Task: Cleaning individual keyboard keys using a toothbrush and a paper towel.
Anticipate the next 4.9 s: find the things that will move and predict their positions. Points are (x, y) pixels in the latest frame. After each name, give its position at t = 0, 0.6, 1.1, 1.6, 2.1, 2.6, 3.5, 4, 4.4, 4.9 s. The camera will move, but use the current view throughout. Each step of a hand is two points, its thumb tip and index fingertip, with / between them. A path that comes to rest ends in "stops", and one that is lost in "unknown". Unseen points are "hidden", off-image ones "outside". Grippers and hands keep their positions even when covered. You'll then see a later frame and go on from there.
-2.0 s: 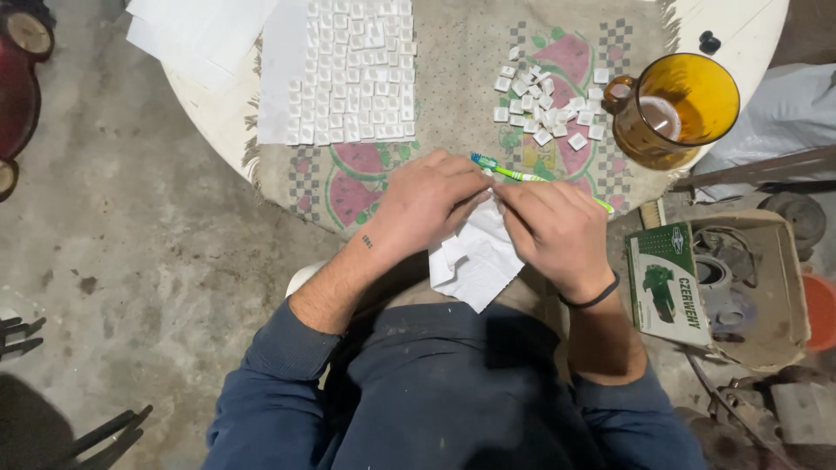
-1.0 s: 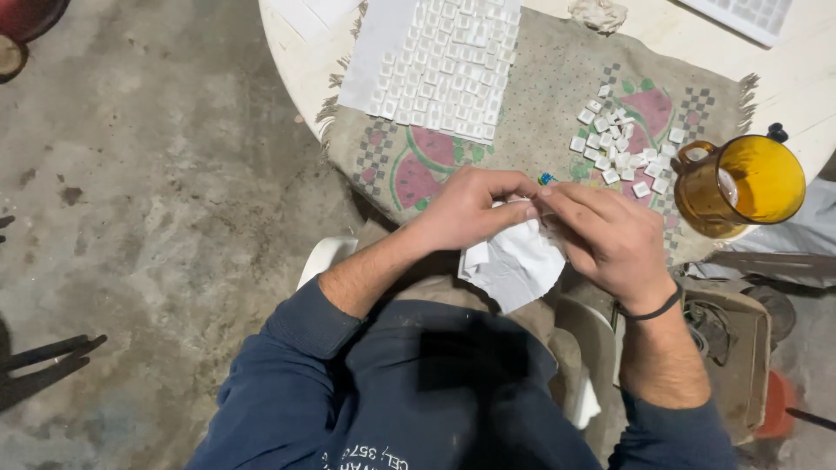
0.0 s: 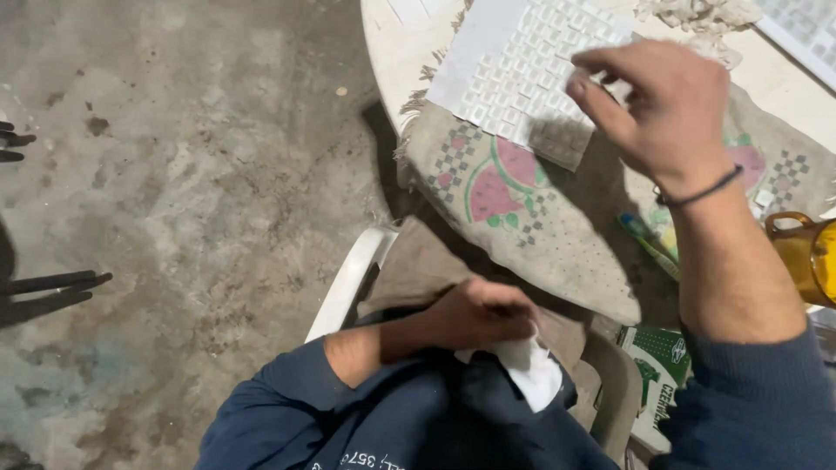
white paper towel: (526, 366) (513, 336) (516, 328) (518, 329) (519, 329) (520, 328) (522, 331) (579, 298) (614, 351) (713, 344)
white keycap: (579, 73) hidden hidden hidden hidden (502, 50) hidden hidden hidden hidden
left hand: (528, 324)/(537, 316) (523, 314)/(531, 316) (524, 308)/(531, 309) (523, 307)/(529, 308) (523, 307)/(527, 307) (524, 306)/(527, 307) (525, 310)/(528, 307) (517, 286)/(528, 277) (532, 289)/(554, 257) (553, 248)/(570, 216)

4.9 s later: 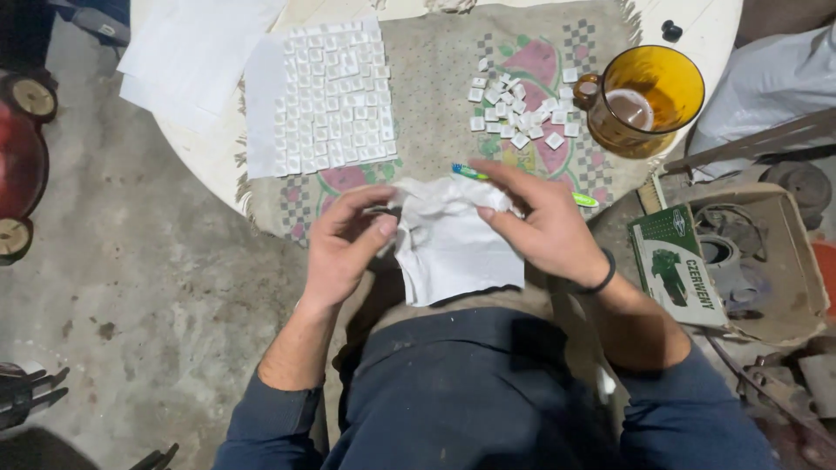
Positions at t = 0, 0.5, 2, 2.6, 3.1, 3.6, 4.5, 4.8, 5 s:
white paper towel: (457, 243) (495, 206) stops
green toothbrush: (529, 185) (539, 190) (652, 91) (612, 180) (572, 195) (574, 207) (561, 212) (566, 208) (564, 215)
white keycap: hidden hidden hidden (565, 143) (555, 160) (560, 184) (545, 162) stops
left hand: (391, 229)/(390, 197) (448, 240)/(447, 202) (551, 123)/(548, 110) (559, 158)/(563, 141) (554, 178)/(559, 162) (556, 192)/(558, 179) (539, 171)/(541, 160) (546, 181)/(549, 169) (540, 174)/(542, 160)
right hand: (485, 214)/(477, 162) (542, 199)/(546, 178) (728, 81)/(706, 80) (647, 202)/(651, 174) (600, 222)/(610, 200) (592, 227)/(604, 209) (578, 227)/(588, 209) stops

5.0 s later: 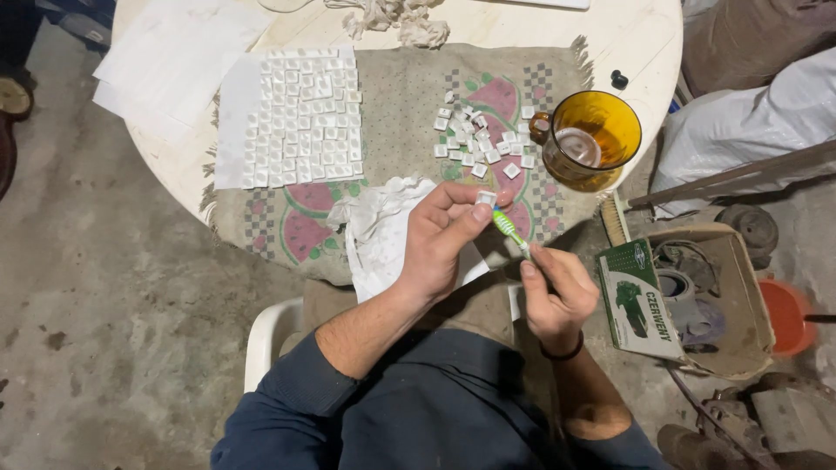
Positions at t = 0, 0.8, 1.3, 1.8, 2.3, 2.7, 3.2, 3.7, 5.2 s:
green toothbrush: (524, 247) (529, 242) (528, 252) (551, 253) (528, 254) (546, 263) (545, 259) (551, 285) (488, 265)
white keycap: (486, 198) hidden hidden (466, 225) (469, 247) (475, 248) (471, 256) (483, 250) (448, 236)
left hand: (480, 207)/(483, 195) (481, 240)/(482, 230) (479, 254)/(482, 241) (474, 239)/(473, 229) (475, 260)/(476, 250) (471, 260)/(474, 245) (466, 267)/(475, 250) (486, 267)/(491, 248) (441, 243)/(476, 229)
right hand: (526, 262)/(532, 244) (547, 258)/(547, 240) (556, 264)/(550, 247) (572, 265)/(572, 248) (554, 261)/(543, 246) (566, 268)/(564, 251) (569, 267)/(562, 253) (557, 289)/(561, 273) (493, 277)/(499, 260)

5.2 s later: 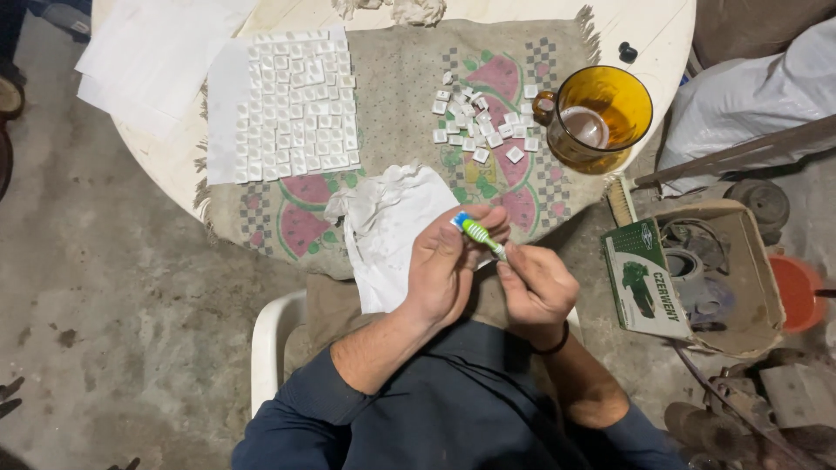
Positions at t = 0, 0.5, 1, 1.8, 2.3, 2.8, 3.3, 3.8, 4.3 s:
white paper towel: (398, 232) (398, 232) (398, 232) (398, 232) (398, 232) (398, 232) (381, 245) (368, 271) (353, 280)
green toothbrush: (499, 251) (502, 249) (490, 254) (488, 252) (488, 247) (535, 188) (535, 210) stops
white keycap: (457, 221) (461, 222) (449, 215) (446, 219) (448, 225) (369, 205) hidden hidden hidden
left hand: (450, 228)/(487, 212) (452, 230)/(490, 214) (431, 223)/(475, 210) (436, 225)/(473, 209) (425, 224)/(466, 215) (363, 217)/(366, 191) (383, 202)/(375, 184) (395, 224)/(395, 204) (421, 274)/(424, 245)
right hand: (504, 262)/(511, 245) (504, 261)/(512, 245) (494, 267)/(500, 248) (490, 269)/(495, 247) (490, 265)/(495, 246) (552, 202)/(549, 189) (450, 198)/(443, 172) (414, 234)/(410, 214) (448, 257)/(444, 244)

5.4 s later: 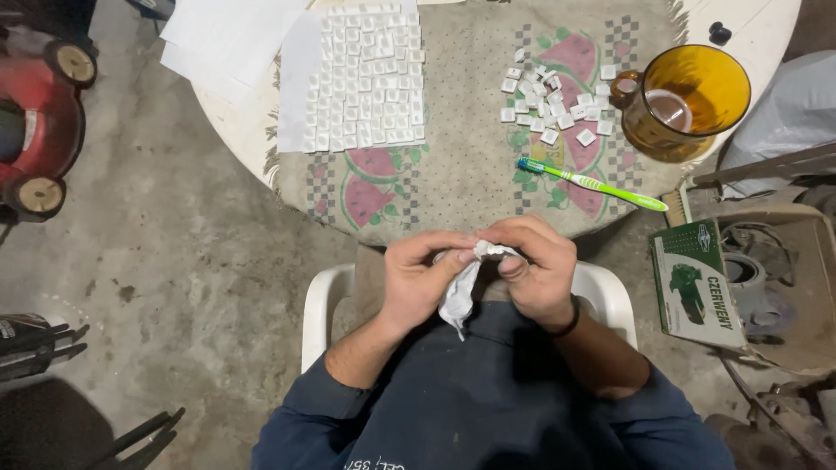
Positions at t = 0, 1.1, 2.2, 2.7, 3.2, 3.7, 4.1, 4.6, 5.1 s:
white paper towel: (465, 281) (484, 290) (498, 276) (468, 262) (475, 275) (467, 258) (467, 265) (451, 274) (445, 275)
left hand: (469, 253)/(471, 241) (484, 271)/(481, 261) (472, 269)/(482, 241) (453, 254)/(470, 244) (471, 265)/(471, 240) (468, 266)/(475, 247) (460, 254)/(467, 245) (466, 266)/(461, 256) (454, 267)/(459, 258)
right hand: (484, 256)/(490, 235) (485, 264)/(501, 250) (515, 235)/(509, 229) (483, 263)/(487, 234) (490, 250)/(497, 242) (482, 255)/(493, 228) (493, 243)/(503, 225) (476, 265)/(480, 239) (493, 265)/(489, 245)

